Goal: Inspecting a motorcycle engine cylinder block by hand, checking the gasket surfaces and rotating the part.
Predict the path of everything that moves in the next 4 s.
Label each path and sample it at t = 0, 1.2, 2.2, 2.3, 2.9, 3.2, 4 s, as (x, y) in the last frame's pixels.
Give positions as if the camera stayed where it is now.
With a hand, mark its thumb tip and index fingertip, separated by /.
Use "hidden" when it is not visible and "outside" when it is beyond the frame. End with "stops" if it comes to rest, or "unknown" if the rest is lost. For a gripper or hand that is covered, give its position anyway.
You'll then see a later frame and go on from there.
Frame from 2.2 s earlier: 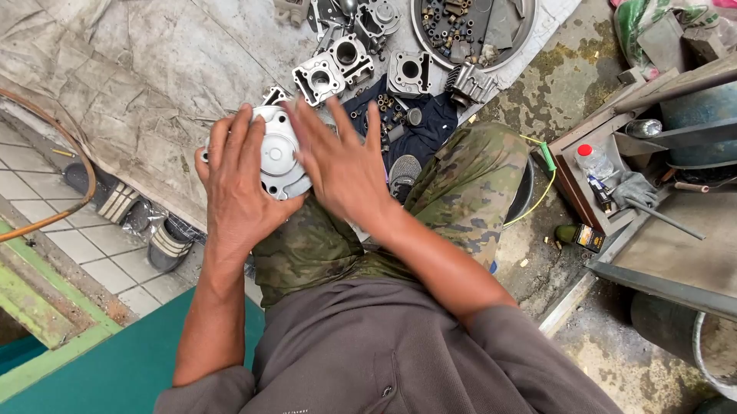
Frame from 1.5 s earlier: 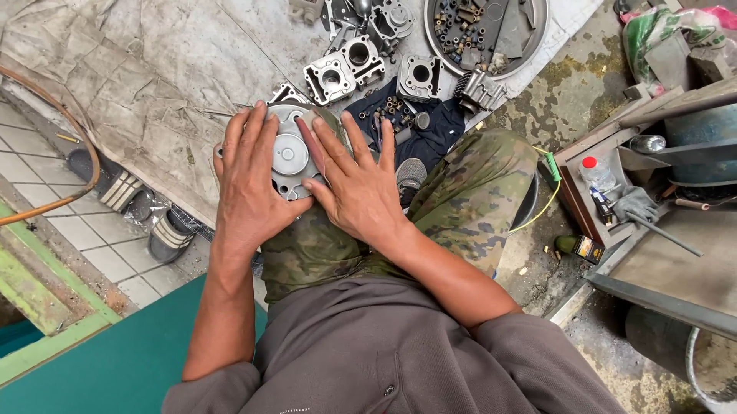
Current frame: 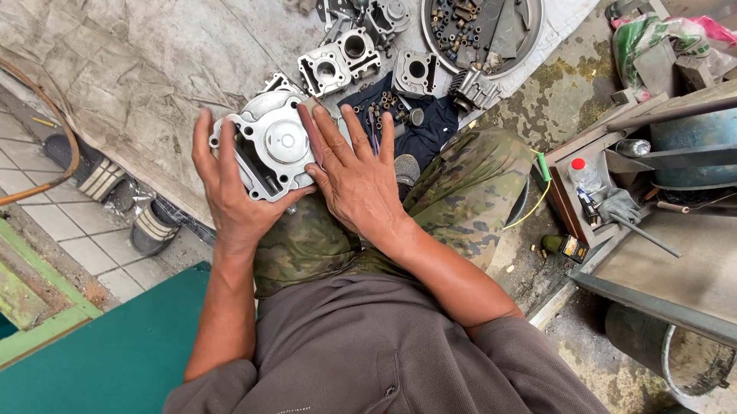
reddish abrasive stone: (312, 132) (309, 118) (323, 142) (328, 156) (322, 127) (326, 150) (317, 144)
left hand: (316, 177)/(230, 119) (305, 187)/(271, 116) (310, 188)/(278, 117) (311, 188)/(277, 120) (313, 186)/(277, 118) (316, 180)/(275, 117) (322, 157)/(260, 112)
right hand: (308, 160)/(311, 118) (305, 152)/(309, 107) (323, 171)/(319, 124) (328, 186)/(327, 142) (323, 156)/(320, 111) (324, 179)/(324, 135) (313, 169)/(319, 128)

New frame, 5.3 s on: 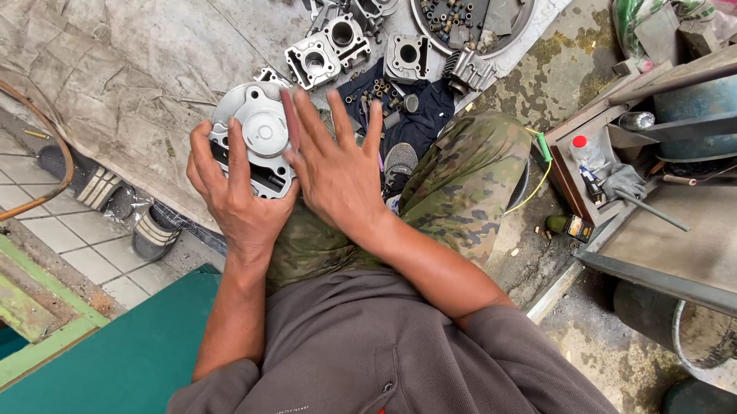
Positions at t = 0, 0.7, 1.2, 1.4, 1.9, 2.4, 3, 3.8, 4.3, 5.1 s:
reddish abrasive stone: (291, 118) (299, 152) (297, 127) (302, 136) (311, 153) (324, 140) (305, 123) (300, 109) (309, 126) (299, 118)
left hand: (289, 145)/(233, 115) (301, 161)/(233, 121) (308, 170)/(248, 124) (310, 170)/(250, 124) (311, 176)/(251, 123) (308, 184)/(249, 127) (303, 161)/(244, 117) (308, 158)/(242, 117) (308, 166)/(247, 118) (310, 165)/(250, 120)
right hand: (288, 149)/(291, 104) (295, 182)/(299, 140) (297, 158)/(291, 115) (301, 165)/(294, 123) (311, 182)/(303, 141) (325, 173)/(317, 129) (305, 152)/(306, 106) (298, 140)/(299, 94) (307, 156)/(306, 110) (297, 146)/(292, 104)

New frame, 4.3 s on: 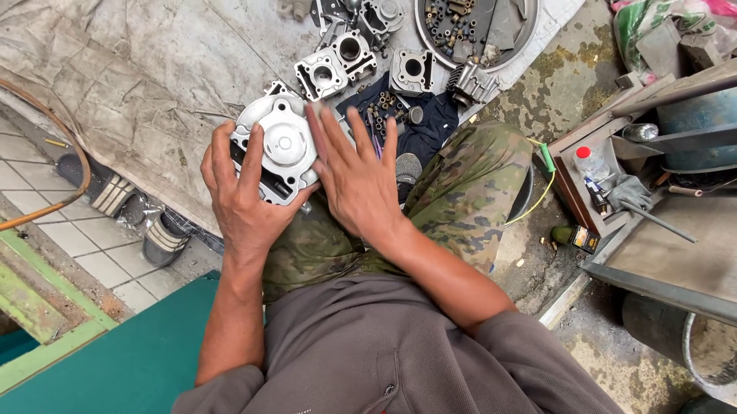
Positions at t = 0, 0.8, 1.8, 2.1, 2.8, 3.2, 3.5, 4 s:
silver cylinder block with piston: (278, 149) (279, 150) (271, 154) (267, 145) (272, 144) (262, 148) (267, 149) (269, 148)
reddish abrasive stone: (317, 132) (307, 124) (318, 134) (321, 146) (308, 144) (297, 147) (309, 162) (297, 127)
left hand: (315, 171)/(258, 124) (317, 170)/(261, 126) (292, 205)/(217, 155) (244, 136)/(221, 123) (241, 119)/(238, 104) (308, 180)/(246, 119) (318, 183)/(265, 125) (310, 172)/(266, 122)
right hand: (314, 161)/(314, 117) (305, 151)/(300, 111) (313, 163)/(310, 121) (315, 174)/(315, 133) (304, 173)/(304, 132) (293, 180)/(293, 136) (303, 188)/(302, 145) (284, 168)/(288, 114)

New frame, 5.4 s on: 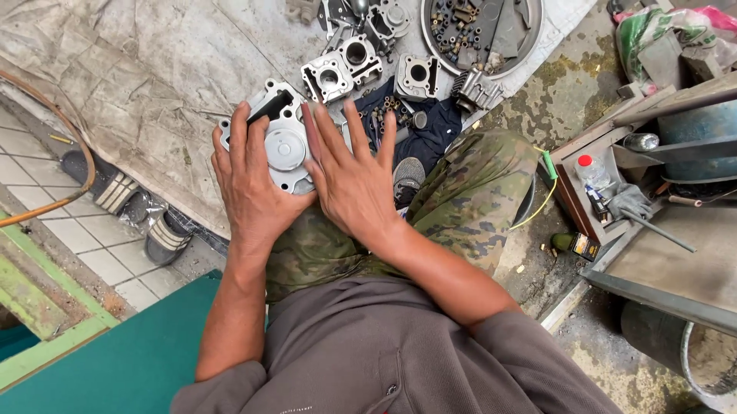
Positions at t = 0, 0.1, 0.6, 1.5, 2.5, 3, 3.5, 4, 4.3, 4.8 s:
reddish abrasive stone: (312, 131) (316, 161) (316, 153) (312, 142) (309, 123) (344, 109) (307, 136) (317, 151) (307, 122) (315, 152)
left hand: (319, 165)/(270, 116) (327, 182)/(269, 115) (320, 180)/(277, 119) (323, 187)/(277, 122) (319, 163)/(266, 114) (330, 174)/(271, 116) (310, 175)/(264, 111) (311, 172)/(267, 116) (308, 151)/(267, 115) (322, 172)/(267, 113)
right hand: (307, 157)/(306, 115) (313, 188)/(313, 147) (316, 179)/(303, 138) (314, 171)/(304, 125) (304, 148)/(305, 107) (339, 134)/(333, 91) (284, 186)/(299, 121) (305, 183)/(308, 136) (299, 148)/(299, 104) (310, 178)/(304, 135)

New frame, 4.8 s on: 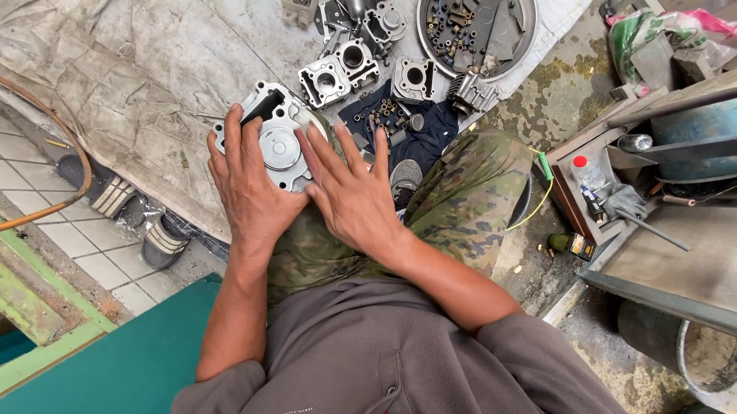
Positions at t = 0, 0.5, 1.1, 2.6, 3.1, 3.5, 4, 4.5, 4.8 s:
reddish abrasive stone: (311, 155) (309, 151) (298, 131) (300, 133) (312, 152) (363, 150) (312, 141) (324, 126) (292, 115)
left hand: (319, 176)/(263, 118) (319, 182)/(271, 121) (316, 199)/(280, 131) (316, 201)/(283, 130) (318, 191)/(271, 124) (321, 198)/(272, 127) (318, 183)/(268, 123) (324, 187)/(279, 127) (323, 191)/(279, 130)
right hand: (306, 181)/(300, 139) (315, 175)/(297, 138) (303, 159)/(291, 118) (306, 162)/(292, 118) (313, 179)/(303, 133) (366, 180)/(360, 136) (313, 170)/(308, 125) (321, 159)/(320, 112) (291, 147)/(284, 98)

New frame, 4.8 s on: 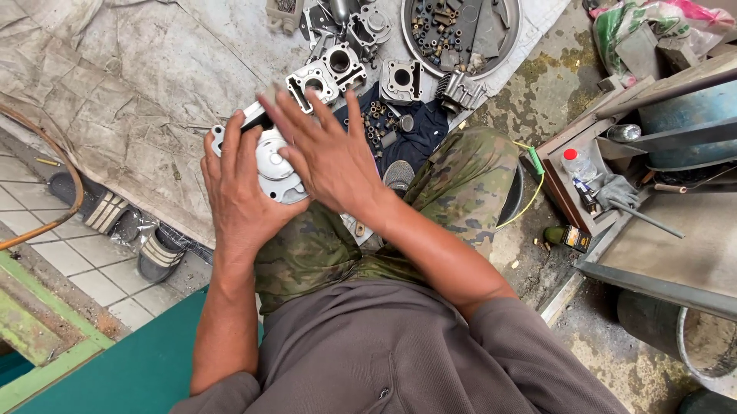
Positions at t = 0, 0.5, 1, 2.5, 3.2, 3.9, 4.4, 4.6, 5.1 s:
reddish abrasive stone: (276, 117) (291, 134) (287, 132) (268, 91) (276, 120) (290, 139) (303, 159) (295, 148) (347, 146)
left hand: (313, 193)/(264, 133) (309, 192)/(267, 133) (308, 191)/(264, 132) (311, 192)/(267, 129) (311, 185)/(260, 130) (305, 186)/(254, 127) (316, 188)/(252, 130) (304, 182)/(254, 128) (304, 195)/(247, 127)
right hand: (277, 150)/(267, 100) (298, 165)/(285, 122) (293, 160)/(278, 117) (274, 120)/(261, 75) (279, 149)/(267, 104) (300, 165)/(282, 123) (303, 189)/(296, 142) (294, 177)/(291, 128) (355, 178)/(343, 135)

